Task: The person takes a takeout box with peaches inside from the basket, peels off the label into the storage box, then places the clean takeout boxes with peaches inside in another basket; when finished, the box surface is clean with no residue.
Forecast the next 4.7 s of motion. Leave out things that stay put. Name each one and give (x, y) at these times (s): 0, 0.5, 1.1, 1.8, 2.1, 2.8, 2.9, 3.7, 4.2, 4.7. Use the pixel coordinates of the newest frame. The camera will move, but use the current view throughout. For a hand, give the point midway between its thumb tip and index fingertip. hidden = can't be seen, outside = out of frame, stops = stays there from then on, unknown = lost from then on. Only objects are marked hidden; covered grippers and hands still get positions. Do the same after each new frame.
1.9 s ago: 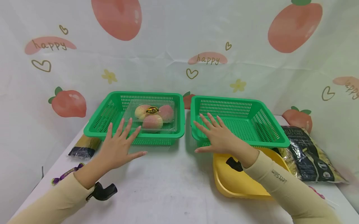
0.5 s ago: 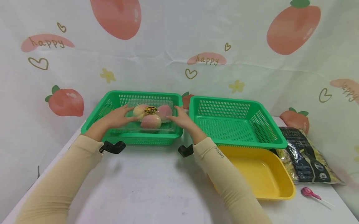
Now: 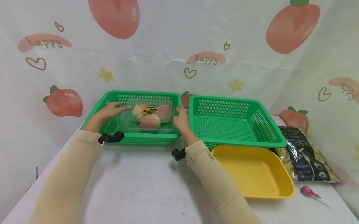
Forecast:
clear plastic takeout box of peaches: (148, 116) (148, 116) (148, 116) (148, 116) (147, 116) (145, 115) (145, 115) (140, 107) (134, 101) (130, 108)
black and gold sticker label: (149, 110) (149, 110) (149, 110) (150, 110) (150, 110) (147, 108) (146, 108) (141, 100) (135, 92) (130, 98)
left hand: (124, 104) (120, 99) (124, 106) (127, 108) (125, 108) (122, 106) (121, 105) (113, 99) (102, 91) (94, 97)

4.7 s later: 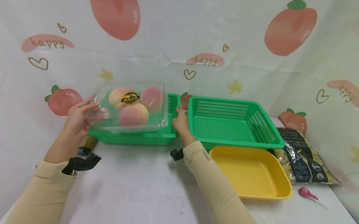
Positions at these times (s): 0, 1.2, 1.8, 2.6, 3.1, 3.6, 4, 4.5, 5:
clear plastic takeout box of peaches: (130, 107) (123, 139) (123, 160) (130, 182) (137, 186) (140, 189) (146, 188) (154, 187) (166, 184)
black and gold sticker label: (130, 98) (125, 132) (123, 154) (134, 176) (141, 178) (145, 180) (150, 180) (159, 178) (171, 176)
left hand: (95, 96) (83, 131) (80, 151) (92, 171) (102, 172) (103, 179) (112, 176) (119, 176) (133, 173)
right hand: (175, 112) (175, 113) (175, 113) (174, 113) (174, 113) (173, 113) (171, 112) (168, 117) (166, 134)

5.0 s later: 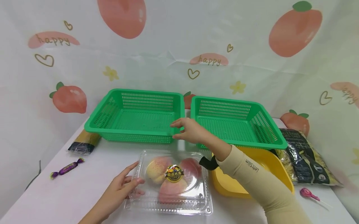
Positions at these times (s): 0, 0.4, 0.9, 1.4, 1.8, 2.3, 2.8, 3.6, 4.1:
clear plastic takeout box of peaches: (170, 181) (174, 175) stops
left hand: (136, 170) (143, 162) (156, 156) (155, 155) (151, 155) (153, 154) (159, 158) stops
right hand: (169, 133) (171, 154) (170, 164) (170, 167) (169, 167) (171, 167) (171, 167) (172, 164) (178, 165)

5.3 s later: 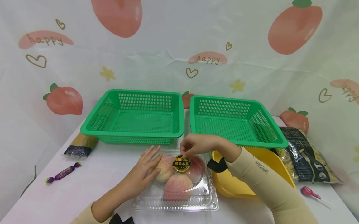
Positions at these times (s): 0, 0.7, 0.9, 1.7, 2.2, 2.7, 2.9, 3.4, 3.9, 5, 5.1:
black and gold sticker label: (181, 164) (205, 159) (211, 158) (228, 163) (234, 168) (233, 171) stops
right hand: (183, 160) (207, 155) (213, 156) (231, 161) (236, 165) (234, 168) (234, 168) (237, 164) (252, 150) (267, 111) (267, 110)

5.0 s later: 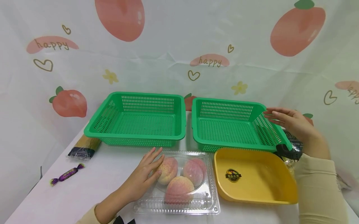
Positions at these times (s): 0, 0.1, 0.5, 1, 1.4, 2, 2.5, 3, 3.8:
clear plastic takeout box of peaches: (178, 182) (178, 182) (178, 182) (178, 182) (178, 182) (177, 182) (178, 182) (176, 181) (183, 153)
right hand: (270, 113) (270, 112) (277, 112) (273, 119) (271, 123) stops

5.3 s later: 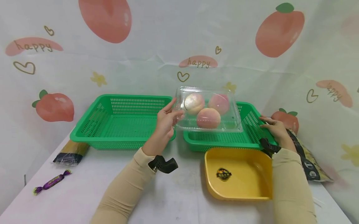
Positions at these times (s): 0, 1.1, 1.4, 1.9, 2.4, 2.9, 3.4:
clear plastic takeout box of peaches: (208, 110) (214, 115) (215, 116) (220, 120) (221, 124) stops
left hand: (178, 104) (194, 104) (196, 104) (201, 109) (201, 113) (200, 113) (202, 116)

